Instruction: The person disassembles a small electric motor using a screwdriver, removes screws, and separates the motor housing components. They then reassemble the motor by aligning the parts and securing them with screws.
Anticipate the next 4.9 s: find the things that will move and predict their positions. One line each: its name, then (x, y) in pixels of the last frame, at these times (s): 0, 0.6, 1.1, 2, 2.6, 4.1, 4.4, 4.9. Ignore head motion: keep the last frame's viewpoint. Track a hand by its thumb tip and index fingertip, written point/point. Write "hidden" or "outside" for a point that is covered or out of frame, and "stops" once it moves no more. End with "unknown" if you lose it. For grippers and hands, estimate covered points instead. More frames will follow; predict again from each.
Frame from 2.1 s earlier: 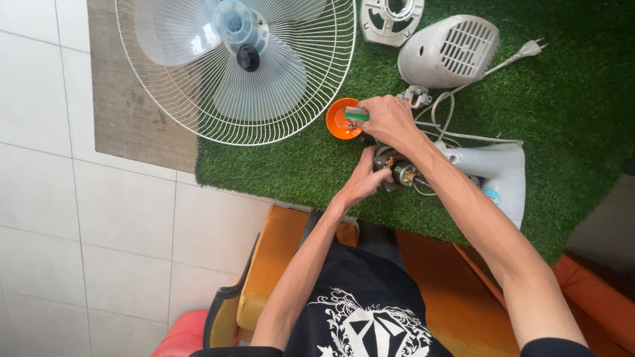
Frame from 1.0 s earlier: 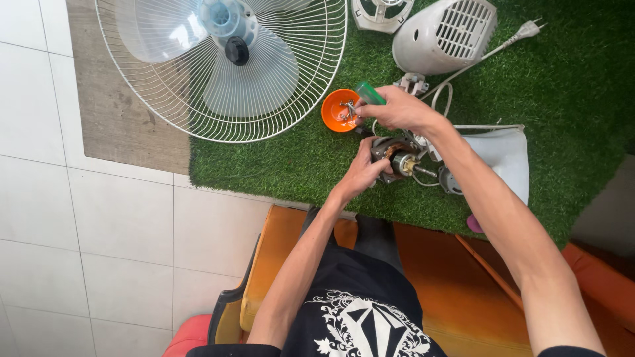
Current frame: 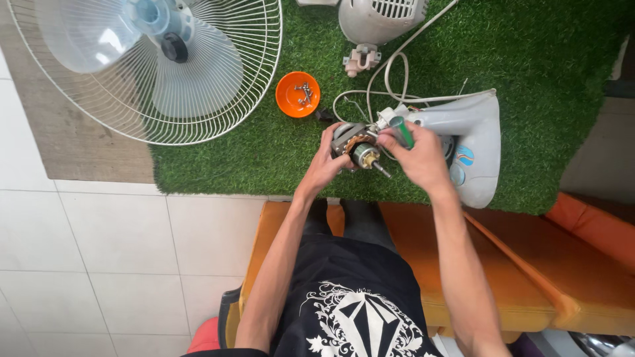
green-handled screwdriver: (403, 133) (397, 146) (395, 134) (390, 139) (434, 137) (401, 161) (408, 170) (426, 181)
small metal electric motor: (356, 146) (360, 149) (366, 154) (357, 147) (355, 144) (344, 145) stops
left hand: (350, 163)/(346, 124) (358, 169)/(351, 124) (365, 172)/(363, 128) (360, 167)/(359, 126) (356, 173)/(355, 125) (301, 79)/(292, 76) (303, 78)/(294, 76) (340, 117)/(340, 107)
right hand: (380, 139)/(385, 133) (377, 144)/(385, 142) (372, 141)/(382, 131) (369, 145)/(382, 138) (409, 128)/(407, 125) (380, 153)/(385, 149) (403, 153)/(404, 151) (426, 177)/(428, 171)

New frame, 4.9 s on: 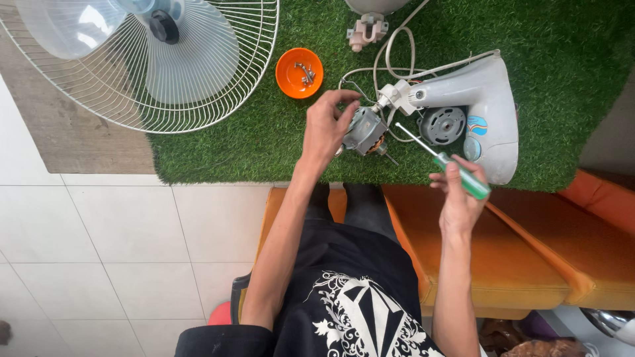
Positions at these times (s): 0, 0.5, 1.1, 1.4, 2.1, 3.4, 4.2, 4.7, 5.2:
green-handled screwdriver: (451, 168) (416, 174) (425, 174) (423, 170) stops
small metal electric motor: (365, 132) (368, 140) (373, 141) stops
left hand: (359, 102)/(359, 92) (367, 121)/(373, 114) (371, 122)/(375, 115) (374, 124)/(373, 117) (369, 122)/(372, 117) (371, 124)/(376, 113) (371, 126)/(376, 111) (378, 141)/(378, 121) (374, 133)/(377, 118)
right hand: (452, 164)/(453, 157) (427, 183)/(425, 171) (428, 179)/(429, 170) (426, 177)/(428, 169) (425, 174)/(425, 167) (424, 175)/(423, 166) (418, 179)/(422, 167) (421, 177)/(419, 170) (420, 180)/(430, 172)

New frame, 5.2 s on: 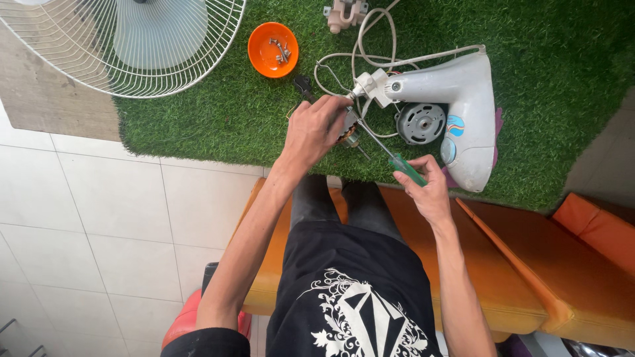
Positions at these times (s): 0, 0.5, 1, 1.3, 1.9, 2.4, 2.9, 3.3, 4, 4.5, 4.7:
left hand: (346, 116)/(348, 99) (342, 103)/(350, 89) (343, 103)/(345, 98) (343, 105)/(346, 99) (345, 101)/(346, 95) stops

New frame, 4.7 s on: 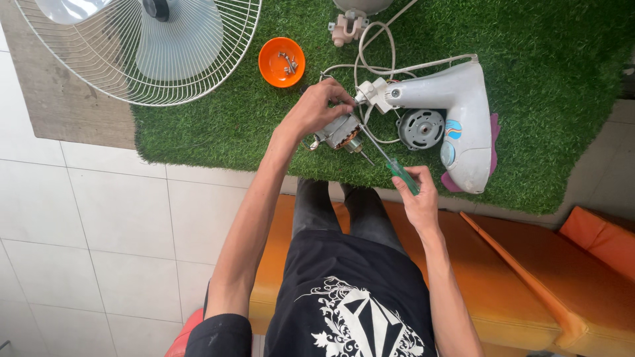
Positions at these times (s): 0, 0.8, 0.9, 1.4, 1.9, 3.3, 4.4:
left hand: (350, 113)/(351, 105) (351, 110)/(349, 100) (351, 111)/(348, 101) (348, 113)/(344, 107) (345, 114)/(344, 108) (294, 64)/(285, 61) (344, 117)/(342, 113)
right hand: (394, 179)/(403, 173) (396, 177)/(407, 174) (398, 177)/(404, 174) (404, 173)/(400, 173) (403, 172)/(397, 178) (402, 167)/(398, 176) (396, 169)/(396, 168)

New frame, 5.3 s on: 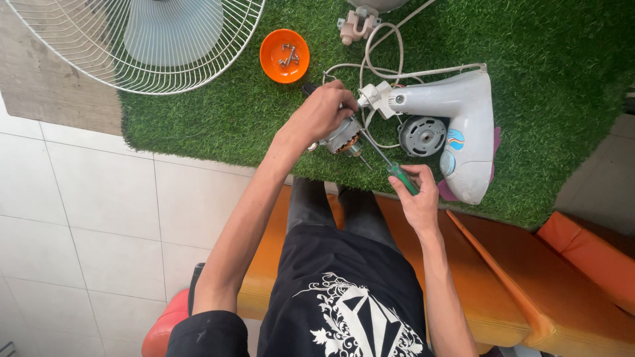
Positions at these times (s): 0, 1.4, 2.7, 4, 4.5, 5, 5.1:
right hand: (392, 178)/(403, 170) (388, 178)/(396, 172) (400, 173)/(396, 166) (403, 184)/(416, 176) (406, 184)/(415, 177) (418, 180)/(417, 182) (428, 173)/(414, 184)

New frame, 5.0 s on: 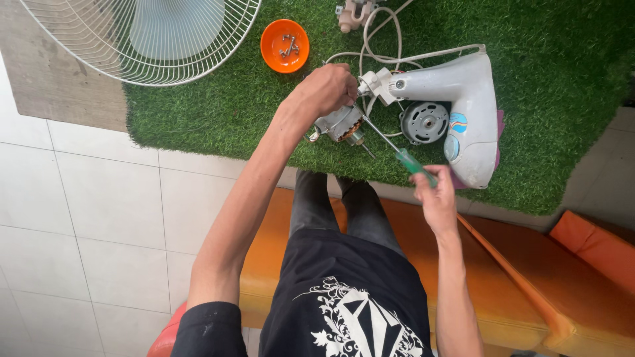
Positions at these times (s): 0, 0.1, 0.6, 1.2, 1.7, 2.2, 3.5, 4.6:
small metal electric motor: (341, 122) (341, 123) (343, 121) (347, 113) stops
left hand: (346, 98)/(350, 98) (346, 99)/(349, 97) (347, 98)/(350, 97) (352, 92)/(354, 87) (355, 88)/(357, 82) stops
right hand: (422, 173)/(421, 175) (432, 166)/(418, 178) (431, 170)/(414, 181) (434, 165)/(422, 170) (429, 166)/(413, 171) (437, 165)/(424, 174) (444, 166)/(423, 177) (437, 171)/(429, 172)

